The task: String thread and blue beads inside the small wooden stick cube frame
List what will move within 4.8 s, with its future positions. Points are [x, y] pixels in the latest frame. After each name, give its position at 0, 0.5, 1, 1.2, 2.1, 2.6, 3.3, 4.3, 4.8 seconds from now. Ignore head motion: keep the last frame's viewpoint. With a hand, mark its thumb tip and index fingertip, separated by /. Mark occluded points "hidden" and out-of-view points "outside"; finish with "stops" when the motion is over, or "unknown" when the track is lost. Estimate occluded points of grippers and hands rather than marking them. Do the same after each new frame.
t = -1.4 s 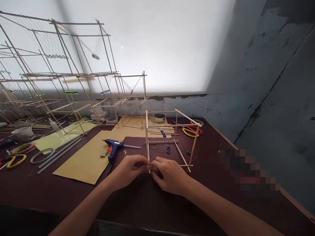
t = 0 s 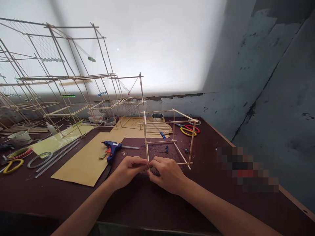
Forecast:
small wooden stick cube frame: [166, 138] [166, 139] [166, 139] [166, 139] [166, 139] [166, 139] [166, 139] [168, 126] [170, 125]
left hand: [149, 167]/[152, 170] [149, 167]/[151, 172] [149, 167]/[150, 173] [149, 168]/[150, 173] [150, 167]/[151, 172] [150, 167]/[151, 172] [149, 168]/[151, 172] [155, 161]/[157, 158] [154, 157]/[159, 153]
right hand: [149, 172]/[151, 169] [149, 172]/[151, 170] [149, 173]/[151, 171] [149, 173]/[151, 170] [148, 173]/[151, 171] [149, 174]/[151, 171] [149, 172]/[150, 170] [159, 162]/[158, 154] [162, 160]/[160, 155]

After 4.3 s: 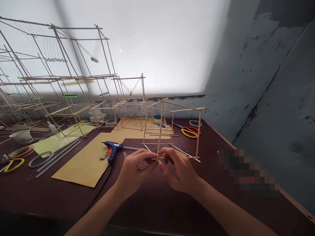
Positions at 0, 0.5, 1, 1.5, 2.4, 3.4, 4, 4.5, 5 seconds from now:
small wooden stick cube frame: [170, 128] [172, 127] [172, 127] [168, 128] [160, 126] [160, 127] [161, 128] stops
left hand: [158, 162]/[159, 159] [157, 159]/[161, 155] [157, 161]/[162, 156] [151, 162]/[156, 156] [139, 155]/[143, 152] [143, 158]/[146, 155] [145, 160]/[146, 158] [143, 166]/[149, 164] [145, 170]/[151, 167]
right hand: [161, 164]/[161, 156] [164, 162]/[163, 157] [166, 161]/[163, 158] [163, 160]/[159, 155] [191, 142]/[187, 137] [189, 147]/[190, 146] [187, 148]/[192, 147] [187, 149]/[192, 142] [186, 151]/[185, 143]

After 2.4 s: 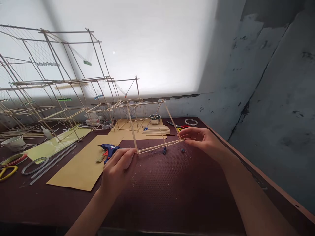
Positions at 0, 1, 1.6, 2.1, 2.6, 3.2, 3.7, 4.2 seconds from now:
left hand: [134, 156]/[137, 152] [138, 158]/[140, 155] [140, 161]/[140, 158] [138, 166]/[143, 164] [139, 171]/[144, 167] [144, 160]/[143, 156] [137, 141]/[139, 151] [135, 133]/[138, 142]
right hand: [184, 140]/[180, 135] [182, 145]/[183, 144] [180, 146]/[185, 145] [180, 147]/[185, 141] [179, 149]/[178, 142] [174, 146]/[178, 142] [167, 148]/[172, 144] [164, 147]/[171, 144]

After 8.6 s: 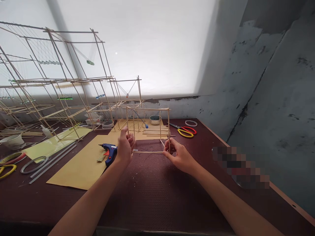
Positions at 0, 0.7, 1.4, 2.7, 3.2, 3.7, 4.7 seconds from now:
left hand: [126, 124]/[128, 142] [132, 125]/[133, 134] [127, 123]/[131, 135] [129, 126]/[133, 141] [129, 126]/[135, 142] [132, 127]/[137, 146] [128, 127]/[131, 148]
right hand: [164, 151]/[166, 149] [165, 149]/[167, 147] [164, 150]/[166, 149] [167, 146]/[168, 135] [143, 154]/[141, 155] [140, 159]/[143, 157] [138, 160]/[142, 159]

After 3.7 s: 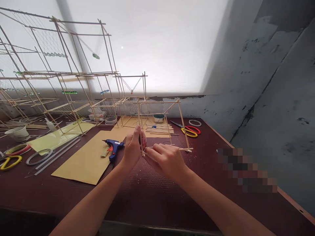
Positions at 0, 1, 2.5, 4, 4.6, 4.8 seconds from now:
left hand: [139, 124]/[144, 144] [135, 123]/[137, 145] [139, 125]/[137, 145] [145, 125]/[146, 143] [146, 126]/[146, 144] [143, 123]/[145, 142]

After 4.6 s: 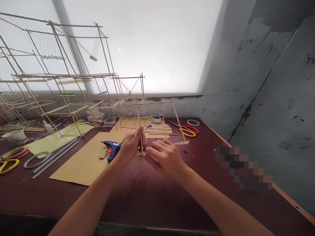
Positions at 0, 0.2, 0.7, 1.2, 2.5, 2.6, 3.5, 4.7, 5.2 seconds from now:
left hand: [144, 126]/[143, 145] [140, 124]/[143, 142] [140, 125]/[140, 143] [135, 125]/[134, 147] [149, 151]/[146, 145] [149, 151]/[147, 145] [149, 150]/[147, 146] [150, 150]/[147, 146] [140, 144]/[144, 133]
right hand: [146, 156]/[147, 154] [145, 154]/[147, 153] [144, 155]/[146, 154] [141, 158]/[143, 157] [147, 152]/[148, 148] stops

